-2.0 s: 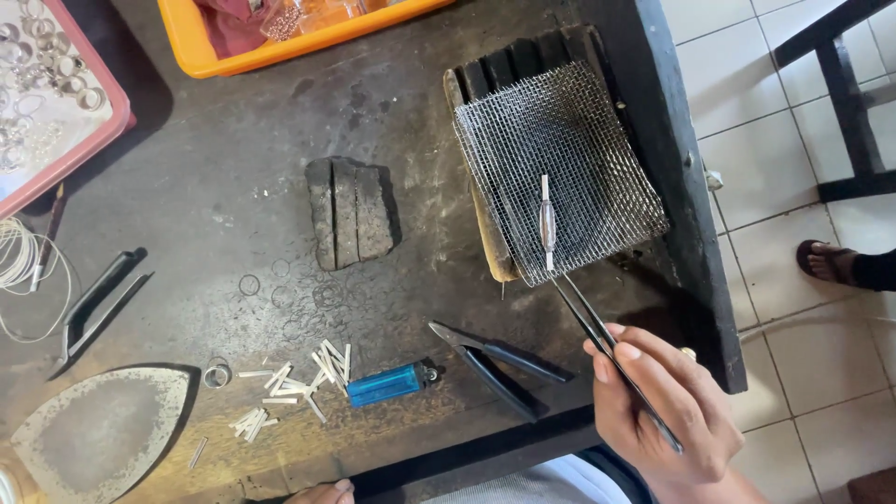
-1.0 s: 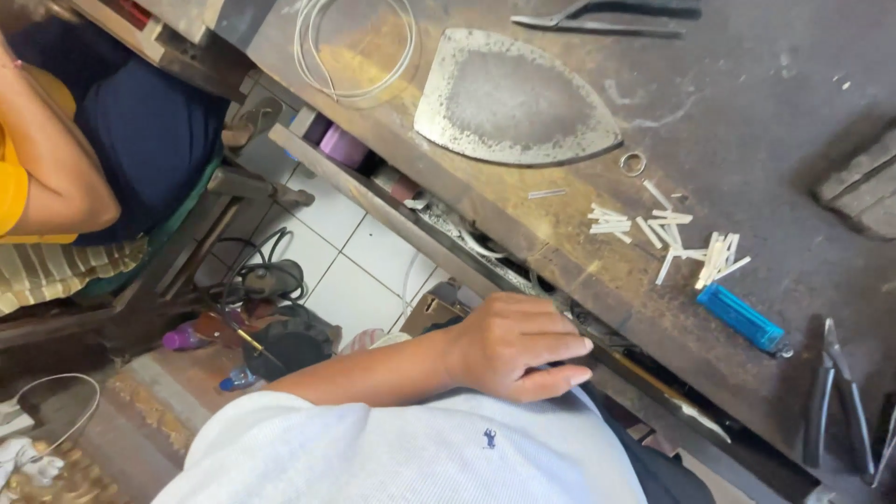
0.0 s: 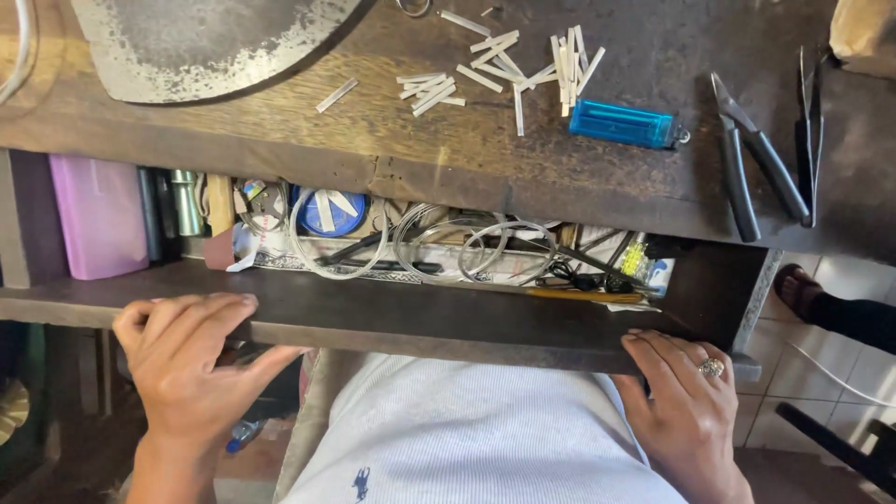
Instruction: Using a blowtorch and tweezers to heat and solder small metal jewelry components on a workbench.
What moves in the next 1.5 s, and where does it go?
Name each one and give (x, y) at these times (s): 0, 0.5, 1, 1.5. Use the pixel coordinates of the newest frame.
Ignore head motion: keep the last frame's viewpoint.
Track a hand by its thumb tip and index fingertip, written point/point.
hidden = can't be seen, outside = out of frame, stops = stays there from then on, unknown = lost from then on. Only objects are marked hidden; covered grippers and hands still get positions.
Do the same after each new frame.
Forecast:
left hand: (309, 342)/(251, 311) (238, 308)/(254, 290) (230, 312)/(245, 286) (233, 310)/(247, 282)
right hand: (613, 362)/(627, 339) (614, 376)/(628, 340) (616, 286)/(592, 260) (630, 259)/(601, 247)

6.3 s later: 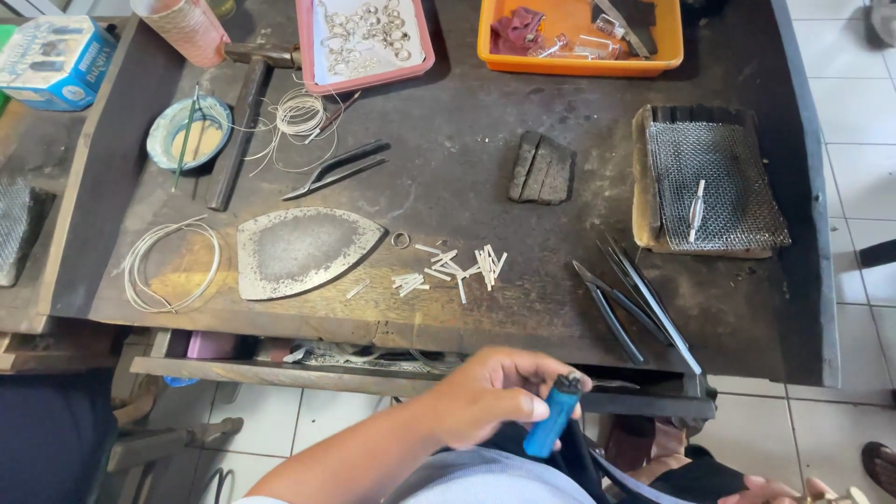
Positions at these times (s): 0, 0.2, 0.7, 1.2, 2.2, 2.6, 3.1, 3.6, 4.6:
blue lighter: (553, 417) (591, 451) (694, 394) (710, 399) (664, 294) (653, 337) (677, 307) (525, 279) (506, 218)
brass gooseneck blowtorch: (847, 497) (861, 494) (805, 372) (784, 353) (716, 368) (790, 382) (741, 381) (868, 376) (835, 376)
long silver tweezers: (655, 307) (655, 307) (655, 307) (655, 307) (655, 307) (655, 307) (655, 307) (655, 307) (634, 279)
left hand: (542, 409)/(586, 385) (589, 447)/(629, 434) (740, 421)/(749, 397) (756, 430)/(761, 423) (660, 237)/(717, 297) (632, 276)/(705, 354) (666, 274)/(732, 314) (550, 297)/(557, 270) (672, 326)/(665, 336)
right hand: (845, 473)/(802, 477) (768, 502)/(779, 449) (730, 460)/(728, 449) (728, 460)/(724, 440) (686, 443)/(680, 440) (747, 451)/(746, 442) (708, 454)/(702, 451) (835, 436)/(836, 391) (816, 448)/(842, 446)

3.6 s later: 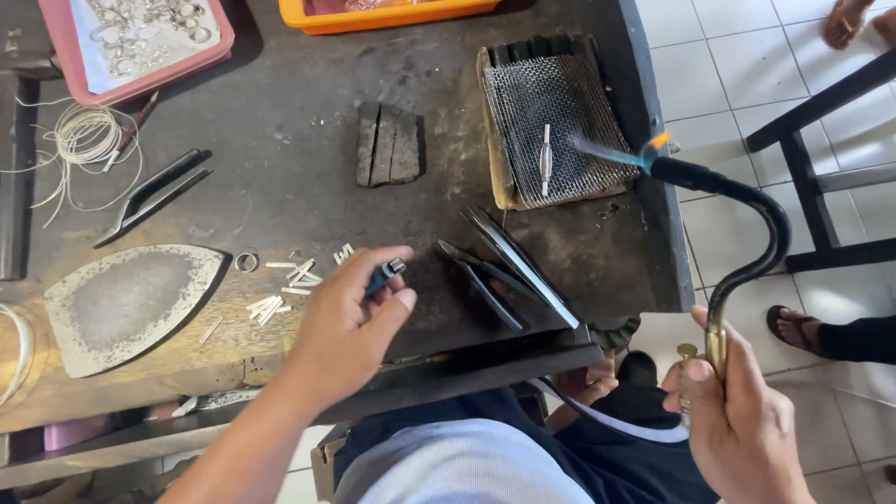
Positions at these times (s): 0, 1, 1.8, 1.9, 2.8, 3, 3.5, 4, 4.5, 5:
blue lighter: (381, 277) (360, 208) stops
brass gooseneck blowtorch: (720, 294) (701, 293) (684, 270) (688, 269) (682, 274) (681, 276) (722, 289) (738, 289) (732, 298) (739, 298)
long silver tweezers: (525, 269) (501, 241) (506, 247) (509, 248) (419, 224) (398, 248) (483, 237) (490, 233) (492, 239) (488, 232)
left hand: (406, 293)/(416, 257) (538, 290)/(534, 302) (565, 304)/(552, 320) (567, 315)/(554, 333) (426, 226)/(425, 211) (421, 242)/(421, 224) (494, 231)/(489, 199) (503, 231)/(496, 207) (508, 228)/(505, 212) (501, 224)/(498, 207)
right hand: (696, 361)/(697, 313) (691, 368)/(713, 359) (672, 354)/(719, 335) (670, 354)/(722, 356) (674, 360)/(714, 371) (677, 361)/(710, 364) (698, 355)/(724, 354) (715, 355)/(744, 365) (714, 364)/(747, 364) (721, 362)/(748, 367)

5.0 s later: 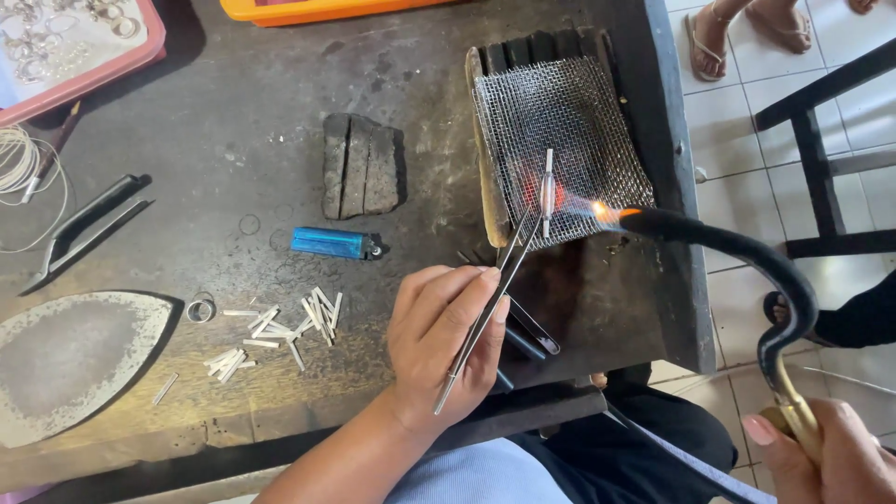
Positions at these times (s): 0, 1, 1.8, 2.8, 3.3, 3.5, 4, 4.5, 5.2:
brass gooseneck blowtorch: (770, 346) (772, 349) (736, 345) (728, 347) (722, 343) (737, 340) (799, 356) (768, 355) (810, 348)
long silver tweezers: (487, 311) (489, 314) (489, 310) (490, 310) (488, 308) (488, 308) (482, 304) (479, 307) (466, 301)
left hand: (503, 302)/(499, 280) (504, 305)/(500, 280) (499, 306)/(497, 285) (500, 304)/(498, 282) (499, 306)/(499, 282) (498, 304)/(498, 281) (492, 300)/(492, 277) (489, 302)/(489, 279) (476, 298)/(475, 273)
right hand: (746, 420)/(775, 424) (744, 421)/(758, 426) (725, 425)/(744, 433) (714, 419)/(726, 419) (714, 408)/(726, 411) (730, 408)/(745, 408) (731, 411)/(751, 416) (725, 405)/(746, 414) (749, 425)/(746, 423)

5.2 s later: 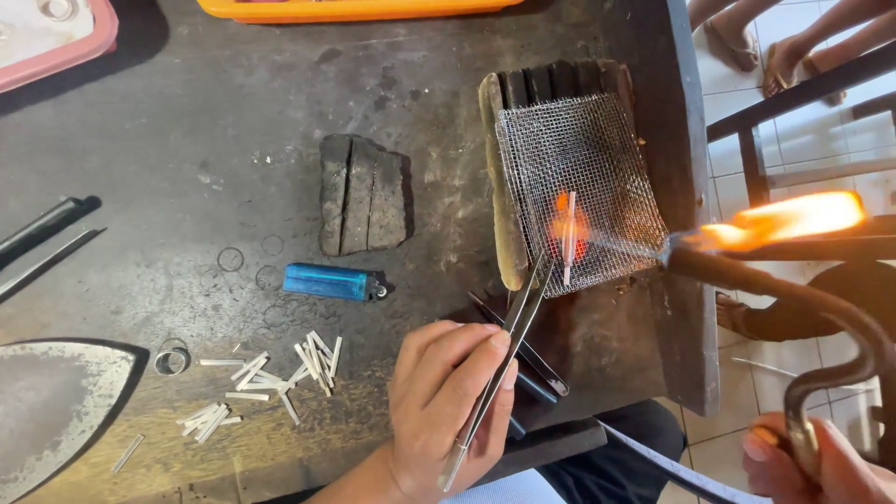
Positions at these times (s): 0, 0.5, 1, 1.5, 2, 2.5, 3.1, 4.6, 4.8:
brass gooseneck blowtorch: (798, 392) (746, 388) (725, 395) (722, 392) (728, 385) (741, 399) (732, 390) (738, 388) (730, 387)
long silver tweezers: (498, 372) (513, 378) (521, 386) (525, 381) (526, 379) stops
left hand: (509, 369)/(508, 340) (523, 372)/(520, 350) (532, 384)/(529, 359) (536, 378)/(535, 354) (536, 379)/(532, 352) (535, 376)/(532, 351) (537, 376)/(534, 350) (536, 366)/(529, 347) (536, 368)/(528, 346)
right hand: (743, 464)/(737, 460) (723, 447)/(738, 441) (720, 467)/(727, 465) (711, 457)/(728, 472) (713, 450)/(730, 455) (717, 462)/(740, 467) (718, 453)/(735, 454) (714, 448)/(737, 454) (702, 456)/(733, 453)

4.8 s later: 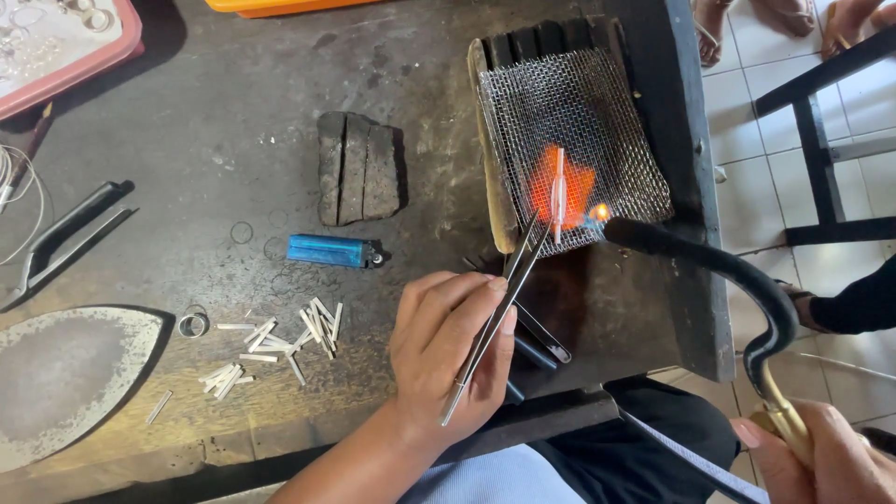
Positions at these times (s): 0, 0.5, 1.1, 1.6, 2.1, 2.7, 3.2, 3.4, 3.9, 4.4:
brass gooseneck blowtorch: (756, 354) (758, 359) (757, 359) (757, 360) (764, 367) (768, 369) (770, 367) (771, 368) (878, 395) (833, 354)
right hand: (725, 427)/(761, 425) (732, 421)/(762, 419) (727, 421)/(760, 420) (733, 421)/(759, 422) (741, 433)/(770, 424) (732, 437)/(779, 432) (734, 430)/(776, 423) (734, 435)/(774, 420) (806, 415)/(815, 411) (771, 405)/(778, 408)

